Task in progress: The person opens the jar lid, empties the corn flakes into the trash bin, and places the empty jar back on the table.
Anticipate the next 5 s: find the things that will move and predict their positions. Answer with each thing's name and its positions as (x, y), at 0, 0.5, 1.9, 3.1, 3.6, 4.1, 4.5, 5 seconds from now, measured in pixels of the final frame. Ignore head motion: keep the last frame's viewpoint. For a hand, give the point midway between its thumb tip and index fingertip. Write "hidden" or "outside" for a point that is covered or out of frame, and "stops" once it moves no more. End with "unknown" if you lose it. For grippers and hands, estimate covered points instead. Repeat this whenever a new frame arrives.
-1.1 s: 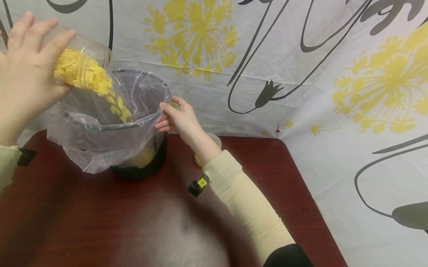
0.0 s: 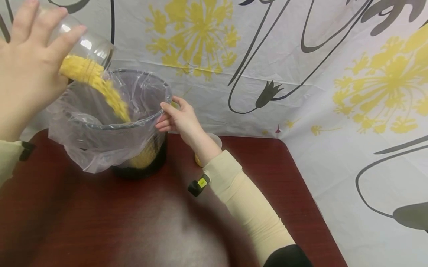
large clear plastic jar: (75, 49) (78, 45) (95, 57) (101, 66) (100, 66) (96, 74) (94, 74) (93, 76)
left hand: (70, 48) (75, 42) (97, 55) (99, 62) (96, 65) (95, 69) (94, 69) (92, 73)

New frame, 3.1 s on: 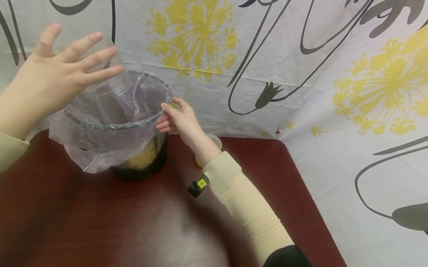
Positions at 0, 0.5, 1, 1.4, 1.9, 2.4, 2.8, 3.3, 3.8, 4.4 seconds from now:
large clear plastic jar: (102, 67) (102, 67) (98, 75) (95, 75) (94, 77) (87, 82) (90, 83) (90, 82) (87, 82) (86, 77)
left hand: (101, 64) (98, 66) (96, 70) (95, 70) (93, 74) (86, 78) (90, 78) (87, 79) (85, 77) (85, 74)

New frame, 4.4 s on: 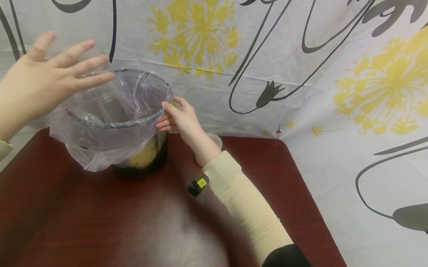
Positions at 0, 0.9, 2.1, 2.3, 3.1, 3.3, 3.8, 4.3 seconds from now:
large clear plastic jar: (86, 73) (71, 57) hidden hidden hidden (12, 98) (17, 118) (22, 132)
left hand: (86, 70) (70, 57) unknown

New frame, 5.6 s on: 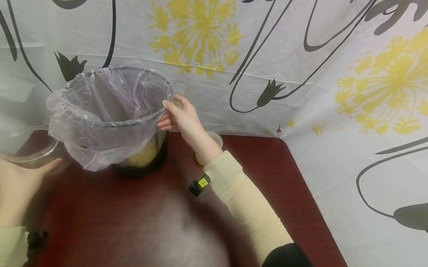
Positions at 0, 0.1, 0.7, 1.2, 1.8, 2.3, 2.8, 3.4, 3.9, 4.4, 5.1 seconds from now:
large clear plastic jar: (37, 152) (38, 154) (43, 161) (44, 165) (46, 169) (46, 171) stops
left hand: (33, 149) (38, 152) (41, 166) (41, 171) (43, 175) (43, 177) (42, 177) (48, 187) (52, 192) unknown

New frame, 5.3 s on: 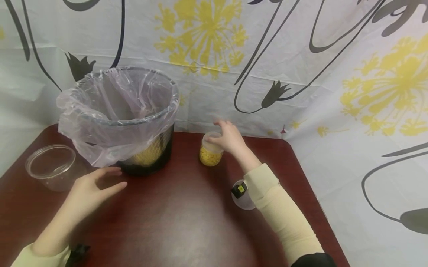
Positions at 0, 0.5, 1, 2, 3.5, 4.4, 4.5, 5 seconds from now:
small jar of corn flakes: (211, 154) (209, 155) (208, 155) (201, 161) (188, 190) (191, 199) stops
small translucent jar lid: (213, 141) (212, 141) (212, 141) (206, 147) (195, 176) (195, 188) stops
left hand: (127, 176) (144, 171) (158, 171) (177, 172) (194, 184) (197, 196) stops
right hand: (213, 130) (212, 139) (213, 140) (209, 147) (197, 176) (196, 188) stops

